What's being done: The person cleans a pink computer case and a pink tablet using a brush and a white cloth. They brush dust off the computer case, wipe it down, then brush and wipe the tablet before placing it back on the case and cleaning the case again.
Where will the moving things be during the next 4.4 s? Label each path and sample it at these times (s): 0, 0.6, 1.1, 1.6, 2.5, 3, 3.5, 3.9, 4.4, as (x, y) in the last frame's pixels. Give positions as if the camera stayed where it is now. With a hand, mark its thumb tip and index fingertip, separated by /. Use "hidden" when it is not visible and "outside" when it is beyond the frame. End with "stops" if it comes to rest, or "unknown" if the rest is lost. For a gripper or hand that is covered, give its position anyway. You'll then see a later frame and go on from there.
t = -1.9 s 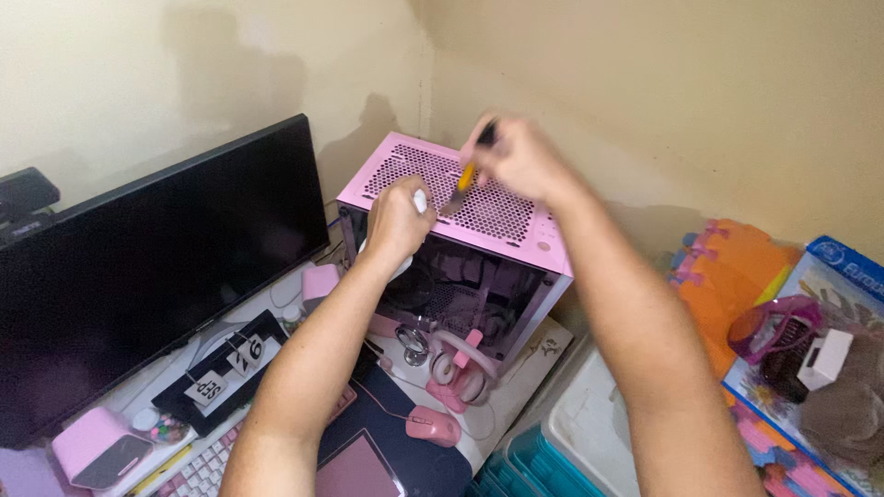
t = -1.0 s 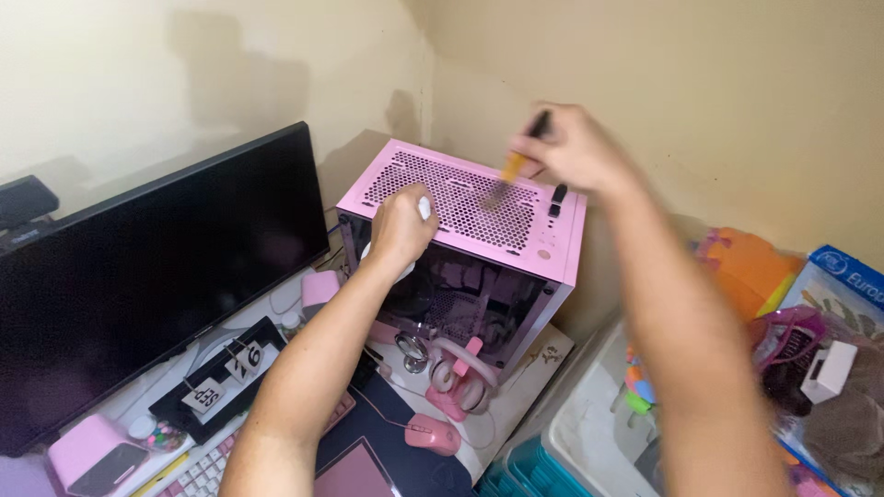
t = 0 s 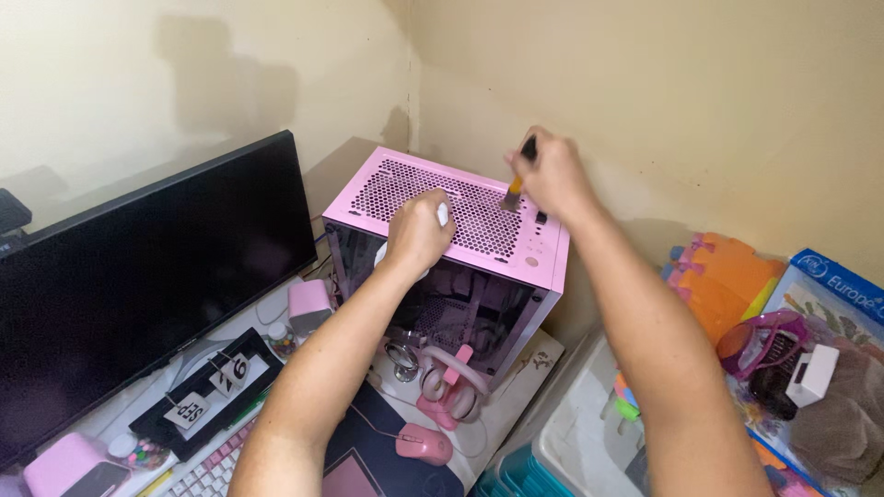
yellow and black paintbrush: (519, 177) (531, 196) (518, 215) (491, 216) (449, 189) (405, 192) (384, 193) (355, 198) (366, 191)
white cloth: (427, 236) (424, 236) (419, 241) (407, 246) (368, 236) (340, 238) (316, 250) (309, 253) (305, 257)
left hand: (447, 218)/(445, 210) (445, 220)/(442, 215) (441, 227)/(436, 220) (426, 232)/(423, 223) (385, 219)/(378, 209) (355, 217)/(348, 209) (327, 223)/(321, 218) (319, 222)/(309, 212) (303, 213)/(294, 204)
right hand: (508, 156)/(523, 157) (526, 170)/(539, 180) (513, 192)/(525, 198) (492, 196)/(498, 196) (449, 170)/(456, 173) (403, 173)/(416, 178) (385, 165)/(396, 169) (358, 180)/(365, 180) (355, 180)/(366, 179)

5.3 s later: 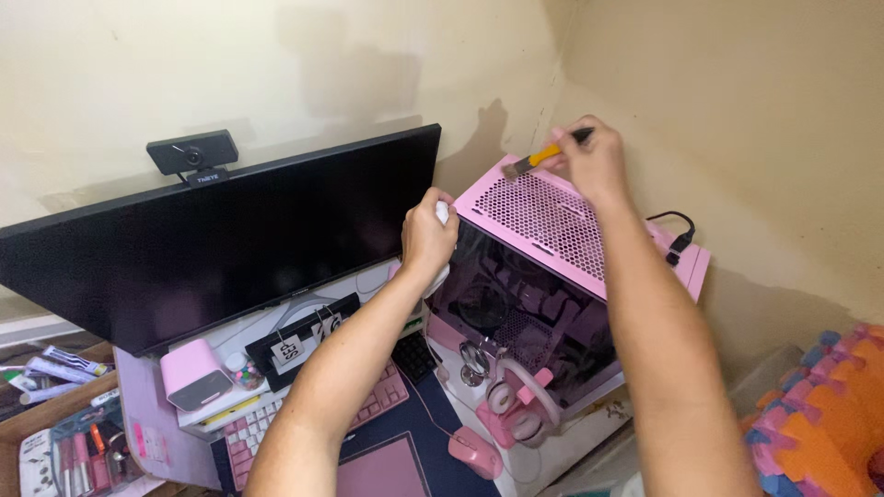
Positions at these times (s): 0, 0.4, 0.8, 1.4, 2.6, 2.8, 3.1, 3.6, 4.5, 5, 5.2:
yellow and black paintbrush: (546, 153) (562, 208) (575, 210) (629, 231) (674, 224) (695, 208) (704, 205) (646, 188) (615, 188) (553, 169) (534, 169)
white cloth: (439, 243) (457, 241) (494, 245) (500, 248) (542, 260) (546, 263) (550, 263) (528, 257) (498, 247) (476, 237) (460, 233)
left hand: (454, 208)/(449, 203) (474, 203)/(469, 196) (514, 210)/(509, 203) (520, 214)/(517, 210) (569, 231)/(564, 226) (572, 232)/(568, 227) (575, 233)/(572, 227) (554, 224)/(550, 219) (519, 211)/(515, 205) (493, 199)/(489, 194) (474, 198)/(469, 193)
right hand: (551, 135)/(554, 141) (571, 186)/(570, 192) (579, 185)/(584, 191) (618, 198)/(630, 207) (680, 191)/(693, 206) (700, 177)/(713, 194) (715, 176)/(723, 192) (641, 163)/(654, 172) (609, 160)/(620, 166) (553, 153)/(563, 161) (537, 146)/(544, 149)

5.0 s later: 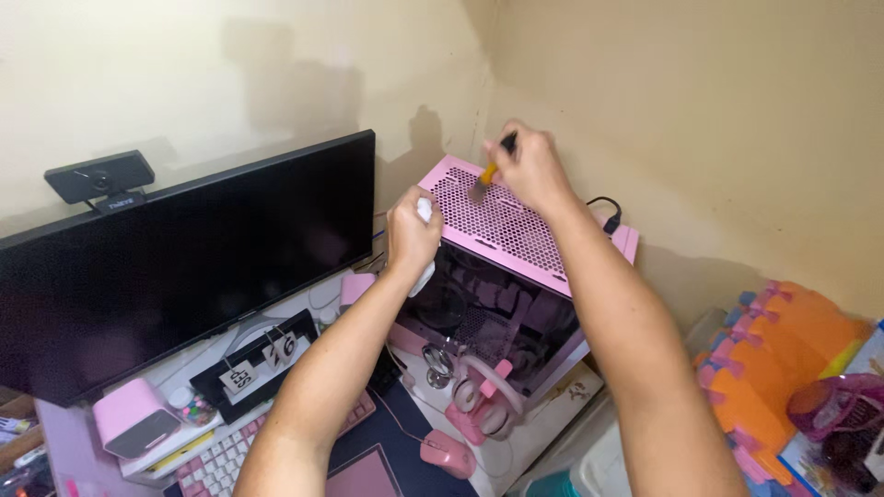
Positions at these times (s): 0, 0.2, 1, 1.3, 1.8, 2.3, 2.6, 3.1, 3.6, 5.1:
yellow and black paintbrush: (490, 170) (473, 171) (447, 188) (515, 177) (561, 216) (584, 259) (602, 272) (456, 286) (381, 277) (313, 238)
white cloth: (423, 243) (407, 240) (395, 245) (402, 254) (450, 269) (488, 283) (496, 306) (469, 350) (445, 335) (450, 172)
left hand: (435, 204)/(431, 199) (417, 204)/(412, 200) (405, 203)/(398, 200) (413, 215)/(408, 211) (467, 232)/(462, 225) (513, 248)/(507, 239) (532, 264)/(523, 263) (460, 244)/(473, 257) (377, 259)/(411, 265) (325, 234)/(349, 245)
right hand: (489, 155)/(499, 161) (473, 149)/(481, 151) (456, 174)/(460, 177) (517, 160)/(521, 165) (563, 202)/(568, 204) (600, 236)/(605, 241) (604, 248)/(610, 251) (449, 344)/(458, 311) (451, 305)/(453, 295) (434, 175)/(447, 153)

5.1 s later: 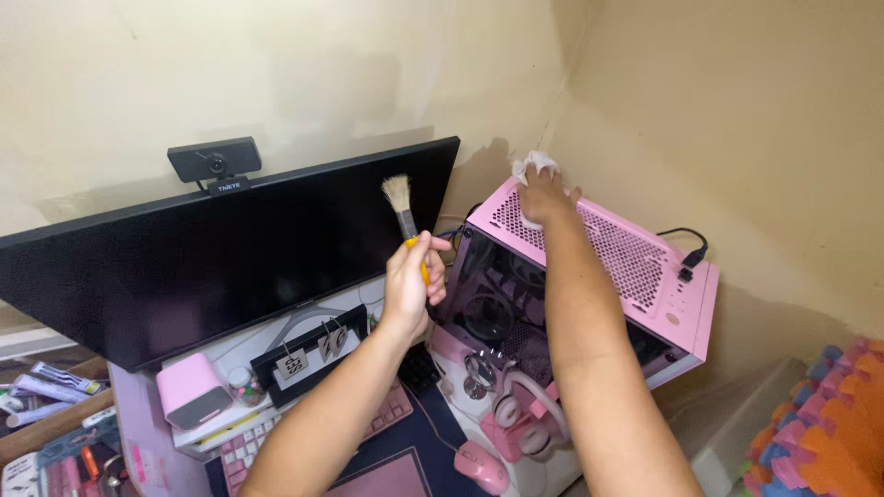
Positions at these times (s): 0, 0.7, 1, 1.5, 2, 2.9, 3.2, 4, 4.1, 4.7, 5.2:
yellow and black paintbrush: (410, 236) (463, 235) (470, 235) (498, 241) (495, 243) (554, 291) (576, 309) (586, 292) (594, 292) (593, 270) (560, 246)
white cloth: (533, 182) (519, 218) (583, 218) (567, 219) (641, 227) (668, 296) (721, 332) (734, 299) (731, 313) (665, 293) (652, 252)
left hand: (423, 234)/(443, 248) (476, 234)/(493, 248) (482, 234)/(497, 249) (512, 243)/(526, 260) (508, 245)/(522, 262) (569, 296)/(580, 319) (588, 311)/(601, 340) (590, 285)/(607, 311) (595, 284)/(615, 303) (587, 267)/(605, 287) (560, 247)/(565, 250)
right hand: (518, 184)/(531, 162) (487, 204)/(506, 178) (558, 203)/(587, 185) (528, 214)/(533, 199) (604, 218)/(638, 204) (646, 306)/(658, 280) (694, 332)/(721, 313) (715, 288)/(732, 269) (704, 301)/(730, 282) (631, 261)/(647, 260) (618, 240)/(642, 226)

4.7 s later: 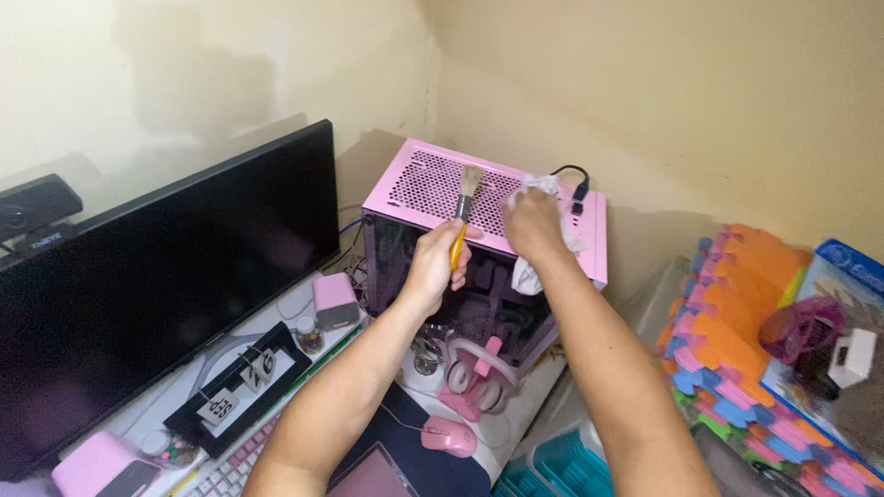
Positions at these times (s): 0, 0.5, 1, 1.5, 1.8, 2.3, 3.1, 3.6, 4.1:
yellow and black paintbrush: (461, 224) (427, 210) (360, 186) (388, 203) (416, 224) (409, 287) (327, 369) (336, 380) outside
white cloth: (539, 225) (525, 192) (404, 174) (444, 210) (507, 237) (572, 282) (551, 275) (365, 364) outside
left hand: (455, 222)/(477, 237) (427, 210)/(435, 212) (355, 185)/(370, 182) (387, 197)/(398, 202) (419, 223)/(424, 228) (409, 286)/(422, 291) (336, 375)/(346, 379) (352, 383)/(357, 369) (314, 493)/(323, 488)
right hand: (502, 204)/(518, 200) (493, 189)/(511, 169) (365, 189)/(363, 157) (406, 227)/(397, 196) (465, 254)/(469, 212) (564, 292)/(538, 252) (550, 234)/(564, 213) (373, 393)/(378, 359) outside

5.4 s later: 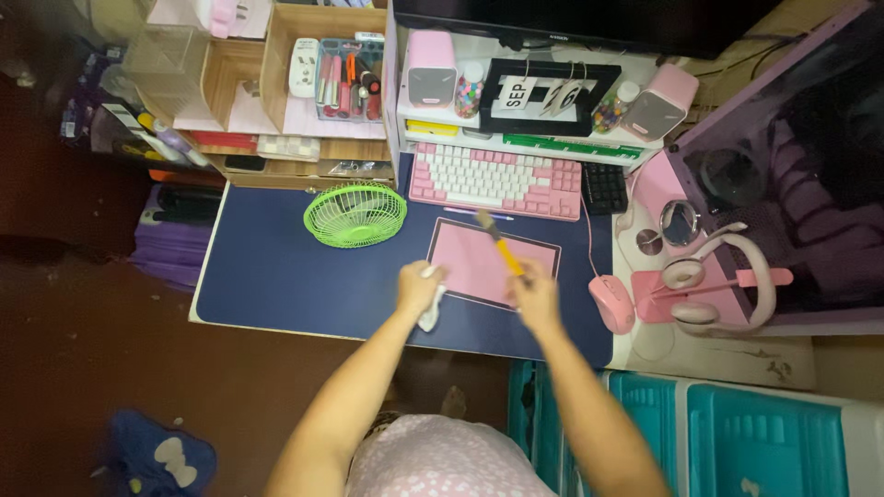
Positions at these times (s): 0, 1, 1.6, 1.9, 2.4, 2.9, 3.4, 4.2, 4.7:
yellow and black paintbrush: (507, 254) (478, 244) (497, 279) (478, 288) (505, 285) (552, 290) (529, 303) (519, 325) (454, 325)
white cloth: (432, 301) (416, 292) (416, 295) (433, 282) (434, 277) hidden hidden (420, 284) (421, 279)
left hand: (450, 268)/(437, 277) (427, 286)/(428, 268) (424, 285)/(429, 271) (424, 285)/(433, 280) (425, 284)/(430, 284) (419, 285)/(426, 271) (408, 286)/(423, 282) stops
right hand: (511, 279)/(512, 262) (484, 258)/(479, 244) (504, 289)/(505, 278) (491, 303)/(494, 292) (510, 299)/(517, 289) (536, 299)/(538, 300) (520, 315)/(522, 314) (505, 338)/(510, 335) (466, 346)/(474, 340)

